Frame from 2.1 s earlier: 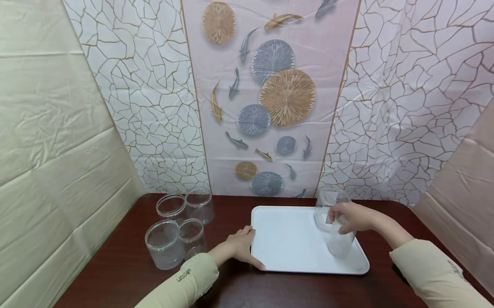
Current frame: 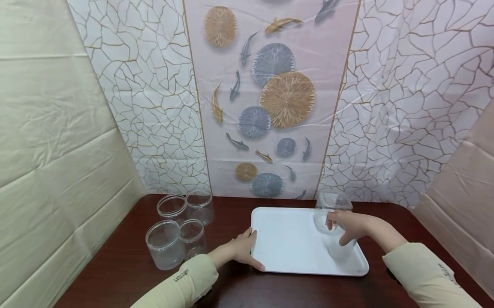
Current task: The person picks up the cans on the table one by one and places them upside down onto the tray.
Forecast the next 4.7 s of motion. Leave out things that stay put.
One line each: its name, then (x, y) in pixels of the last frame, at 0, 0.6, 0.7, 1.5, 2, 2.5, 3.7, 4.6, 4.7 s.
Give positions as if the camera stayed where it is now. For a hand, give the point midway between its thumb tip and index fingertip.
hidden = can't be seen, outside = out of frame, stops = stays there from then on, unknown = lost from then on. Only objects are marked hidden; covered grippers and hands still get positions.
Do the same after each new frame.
left hand: (264, 247) (264, 243) (264, 241) (257, 224) (239, 215) (220, 200) (190, 192) (193, 196) (192, 197)
right hand: (340, 236) (325, 225) (322, 221) (312, 215) (314, 212) (312, 219) (308, 226) stops

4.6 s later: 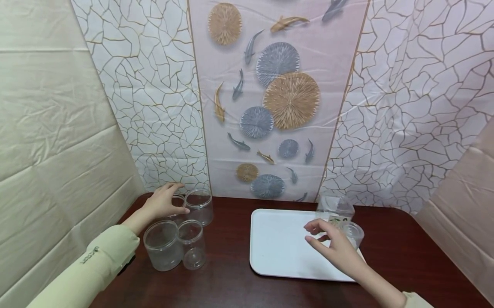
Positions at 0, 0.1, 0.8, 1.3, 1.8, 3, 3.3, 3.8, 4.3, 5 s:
tall clear plastic jar: (174, 214) (174, 214) (172, 214) (172, 211) (172, 205) (197, 188) (211, 189) (228, 185) (236, 182) (254, 191)
left hand: (192, 196) (192, 197) (189, 201) (188, 201) (188, 191) (211, 180) (220, 183) (229, 179) (231, 178) (238, 185)
right hand: (308, 232) (307, 232) (303, 234) (302, 234) (301, 233) (301, 230) (301, 229) (300, 228) (301, 221) (308, 203)

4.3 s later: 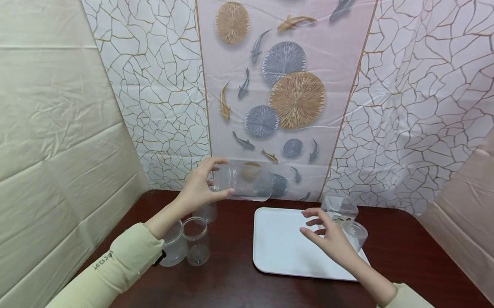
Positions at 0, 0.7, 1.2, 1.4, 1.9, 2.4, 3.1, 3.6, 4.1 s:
tall clear plastic jar: (242, 180) (259, 189) (268, 201) (272, 206) (280, 210) (282, 211) (286, 214) stops
left hand: (236, 176) (243, 183) (251, 193) (254, 197) (262, 201) (262, 204) (264, 209) (268, 222) (268, 234)
right hand: (305, 220) (312, 202) (308, 200) (306, 200) (302, 200) (304, 198) (310, 199) stops

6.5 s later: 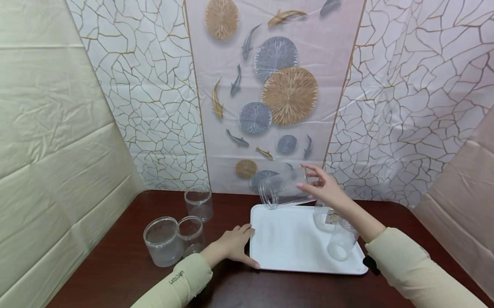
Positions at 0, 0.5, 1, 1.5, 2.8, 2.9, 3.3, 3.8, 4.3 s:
tall clear plastic jar: (287, 188) (291, 190) (296, 193) (297, 197) (299, 207) stops
right hand: (304, 174) (301, 175) (297, 178) (295, 184) (293, 197) stops

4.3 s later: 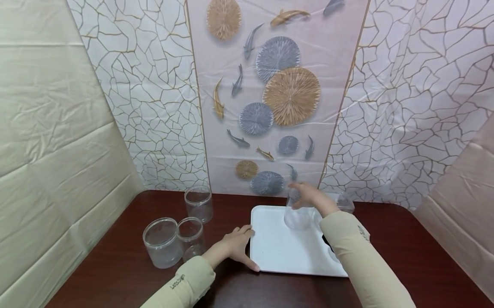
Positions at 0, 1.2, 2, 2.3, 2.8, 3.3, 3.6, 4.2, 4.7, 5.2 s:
left hand: (262, 248) (263, 242) (263, 221) (259, 223) (248, 214) (227, 206) (212, 209) (188, 220) (180, 231) (180, 234)
right hand: (295, 196) (294, 184) (305, 185) (307, 190) (298, 206) (300, 212) (303, 215) (307, 219) (308, 225) (308, 229)

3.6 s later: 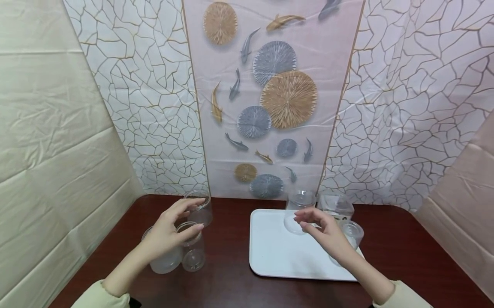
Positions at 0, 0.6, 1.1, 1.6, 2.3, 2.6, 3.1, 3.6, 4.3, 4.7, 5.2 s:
wide frosted plastic jar: (163, 248) (163, 248) (163, 248) (163, 248) (162, 248) (161, 245) (155, 230) (157, 216) (171, 196) (184, 190) (207, 190)
left hand: (210, 212) (186, 224) (178, 235) (178, 238) (177, 239) (173, 238) (168, 223) (168, 208) (175, 190) (186, 185) (205, 184)
right hand: (301, 217) (306, 222) (306, 228) (306, 232) (303, 235) (303, 235) (300, 234) (302, 231) (299, 228) (297, 225) (296, 216)

